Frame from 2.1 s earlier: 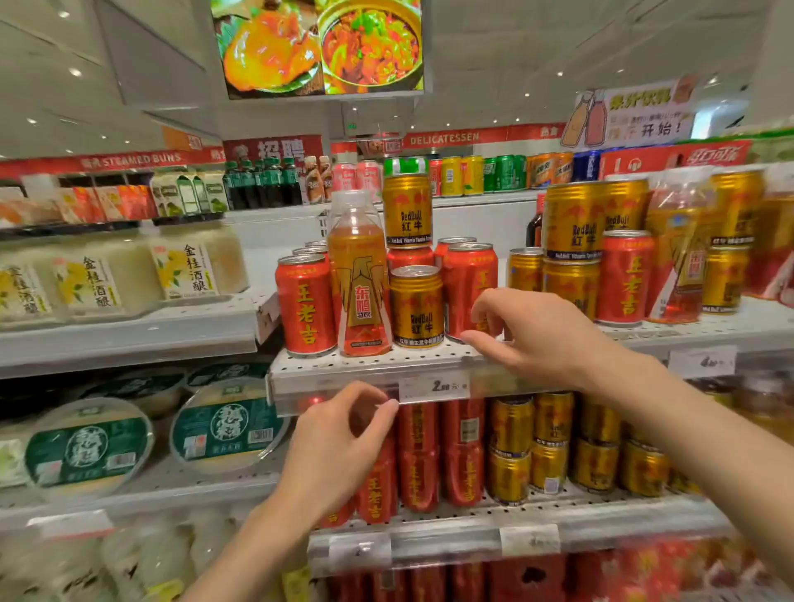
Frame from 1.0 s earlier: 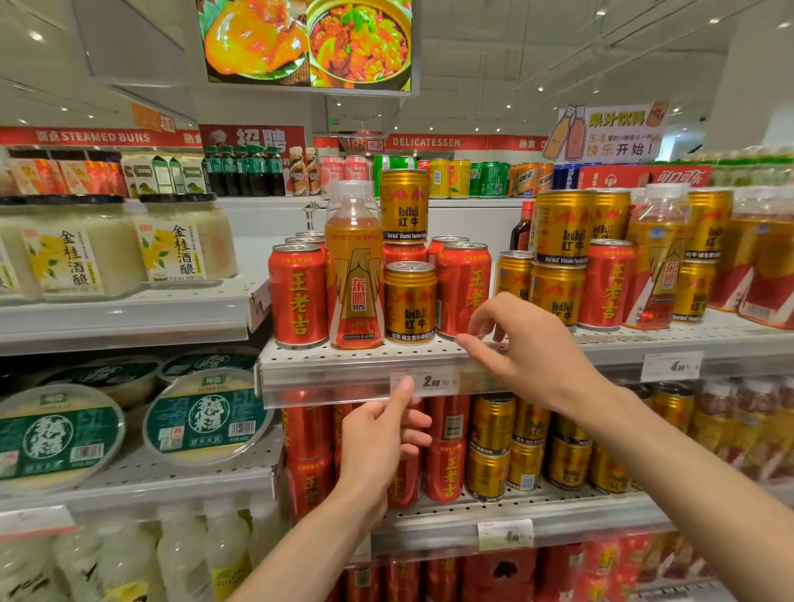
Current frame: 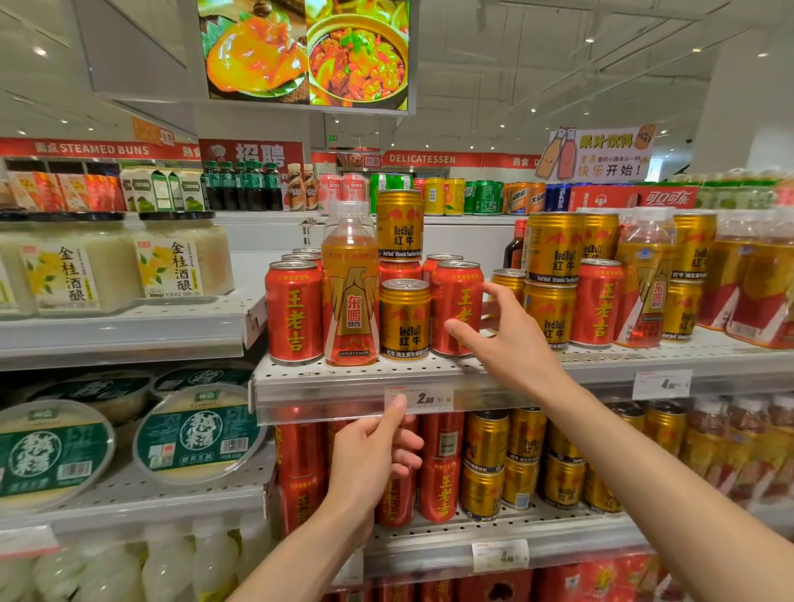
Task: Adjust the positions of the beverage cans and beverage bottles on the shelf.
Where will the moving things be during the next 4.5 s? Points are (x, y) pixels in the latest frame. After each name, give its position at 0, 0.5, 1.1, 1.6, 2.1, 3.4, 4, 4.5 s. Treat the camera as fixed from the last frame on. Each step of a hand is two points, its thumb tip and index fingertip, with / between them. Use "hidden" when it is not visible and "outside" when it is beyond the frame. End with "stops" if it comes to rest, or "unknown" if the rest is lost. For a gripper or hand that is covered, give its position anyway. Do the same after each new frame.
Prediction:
right hand: (447, 318)/(478, 279) (450, 310)/(479, 276) (409, 306)/(417, 276) (408, 307)/(418, 278) (359, 274)/(376, 230) (353, 280)/(374, 229) (406, 225)/(424, 205) (391, 244)/(423, 223)

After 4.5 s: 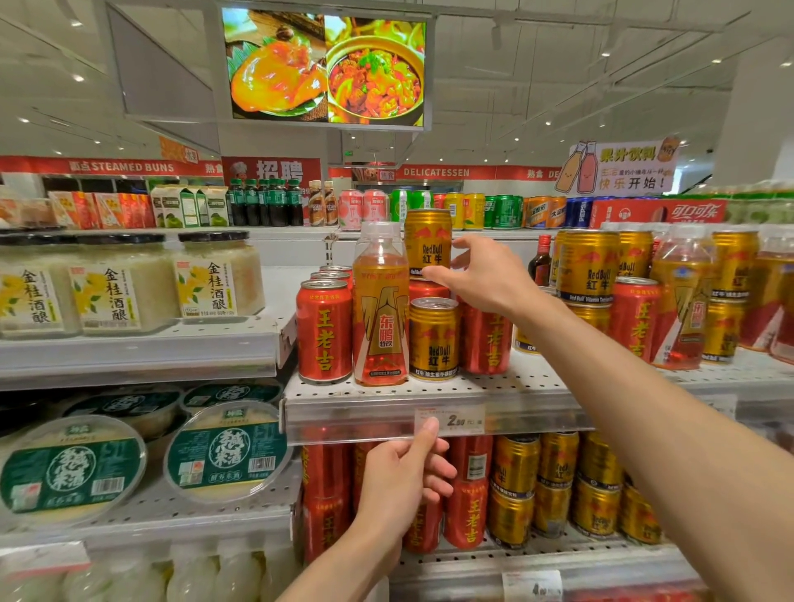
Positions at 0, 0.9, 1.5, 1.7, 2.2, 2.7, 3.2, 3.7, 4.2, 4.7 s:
left hand: (435, 421)/(449, 452) (425, 424)/(444, 448) (422, 515)/(425, 499) (464, 521)/(468, 504) (692, 481)/(682, 472) (674, 431)/(684, 446) (685, 407)/(695, 431) stops
right hand: (420, 263)/(451, 241) (455, 302)/(477, 268) (582, 568)/(582, 537) (637, 570)/(633, 543) (781, 487)/(764, 463) (750, 405)/(746, 381) (741, 395)/(739, 379) (739, 341)/(739, 330) (643, 293)/(633, 262) (617, 252)/(607, 223)

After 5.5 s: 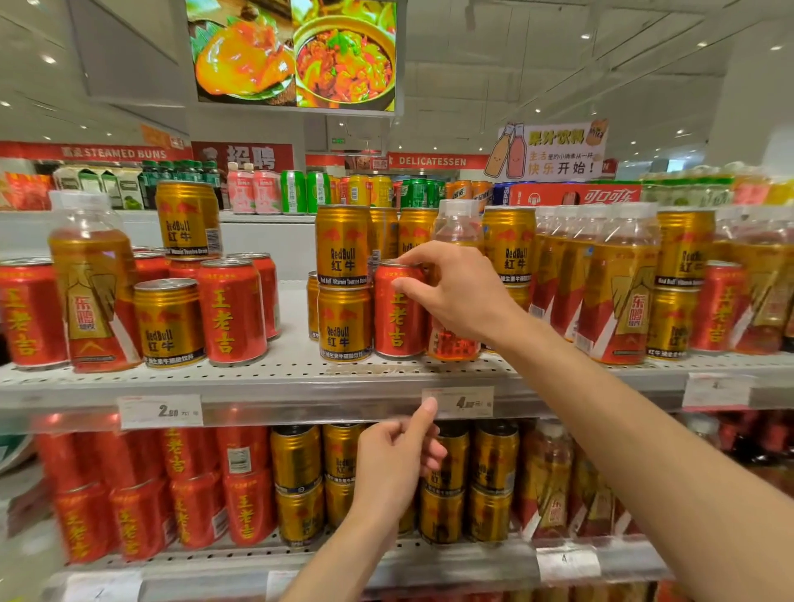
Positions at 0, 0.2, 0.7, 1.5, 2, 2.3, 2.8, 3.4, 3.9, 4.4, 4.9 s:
left hand: (429, 396)/(444, 433) (430, 397)/(446, 431) (437, 399)/(453, 432) (447, 398)/(460, 432) (448, 399)/(460, 432) (446, 398)/(460, 432) (444, 398)/(459, 431) (461, 441)/(470, 448) (606, 487)/(605, 479) (699, 450)/(699, 448) (704, 416)/(691, 398)
right hand: (394, 275)/(398, 255) (395, 276)/(397, 254) (463, 288)/(484, 286) (488, 310)/(522, 322) (494, 313)/(529, 282) (495, 313)/(531, 283) (504, 328)/(534, 290) (577, 468)/(580, 429) (744, 519)/(736, 494) outside (753, 382)/(752, 368)

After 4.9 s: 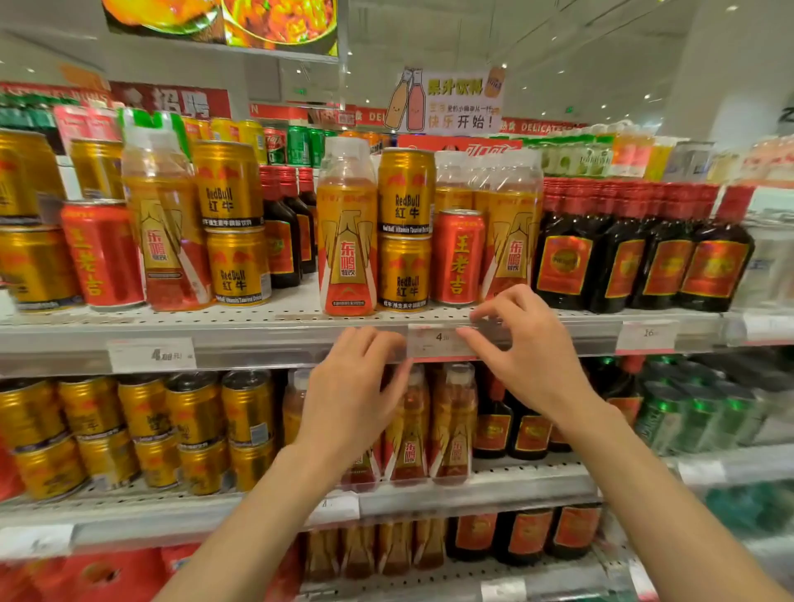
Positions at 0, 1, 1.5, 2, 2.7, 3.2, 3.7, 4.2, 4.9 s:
left hand: (408, 364)/(401, 347) (409, 319)/(391, 343) (406, 320)/(397, 363) (415, 338)/(422, 378) (415, 334)/(419, 383) (413, 335)/(416, 382) (412, 335)/(414, 378) (417, 332)/(420, 372) (418, 331)/(421, 371)
right hand: (463, 331)/(476, 318) (447, 316)/(468, 313) (452, 318)/(465, 314) (452, 317)/(462, 313) (424, 207)/(446, 161) (399, 201)/(432, 135) (435, 220)/(452, 168) (452, 238)/(467, 212) (457, 233)/(466, 208)

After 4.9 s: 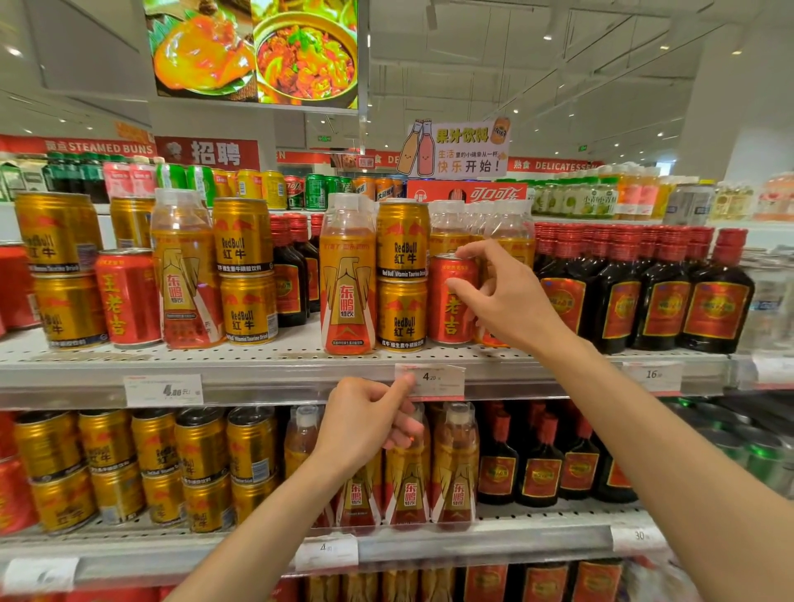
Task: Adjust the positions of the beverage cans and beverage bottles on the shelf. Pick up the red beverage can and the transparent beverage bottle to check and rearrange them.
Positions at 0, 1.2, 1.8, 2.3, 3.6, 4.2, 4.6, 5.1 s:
red Wanglaoji beverage can: (453, 299) (453, 299) (453, 299) (453, 299) (453, 299) (452, 297) (457, 301) (477, 319)
left hand: (413, 372)/(416, 412) (422, 371)/(425, 412) (411, 372)/(418, 413) (388, 493)/(382, 468) (386, 334)/(384, 309) (394, 314)/(402, 284) (409, 319)/(402, 286) (480, 351)/(452, 291)
right hand: (451, 278)/(459, 255) (500, 302)/(534, 304) (507, 322)/(527, 307) (507, 524)/(506, 488) (487, 323)/(491, 301) (442, 278)/(460, 260) (451, 278)/(482, 267) (497, 280)/(519, 271)

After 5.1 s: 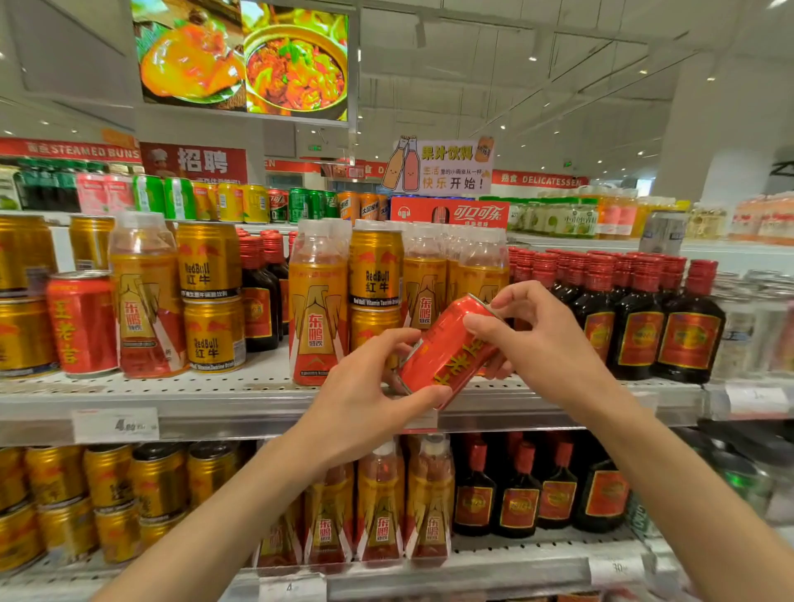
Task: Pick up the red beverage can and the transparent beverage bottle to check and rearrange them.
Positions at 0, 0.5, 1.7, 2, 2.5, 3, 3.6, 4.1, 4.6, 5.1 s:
red Wanglaoji beverage can: (449, 351) (419, 392) outside outside outside outside outside outside outside outside
left hand: (450, 388)/(424, 322) (409, 432)/(394, 366) outside outside outside outside outside outside outside outside
right hand: (469, 314)/(492, 304) (447, 359)/(451, 342) outside/(4, 338) outside outside outside outside outside outside outside

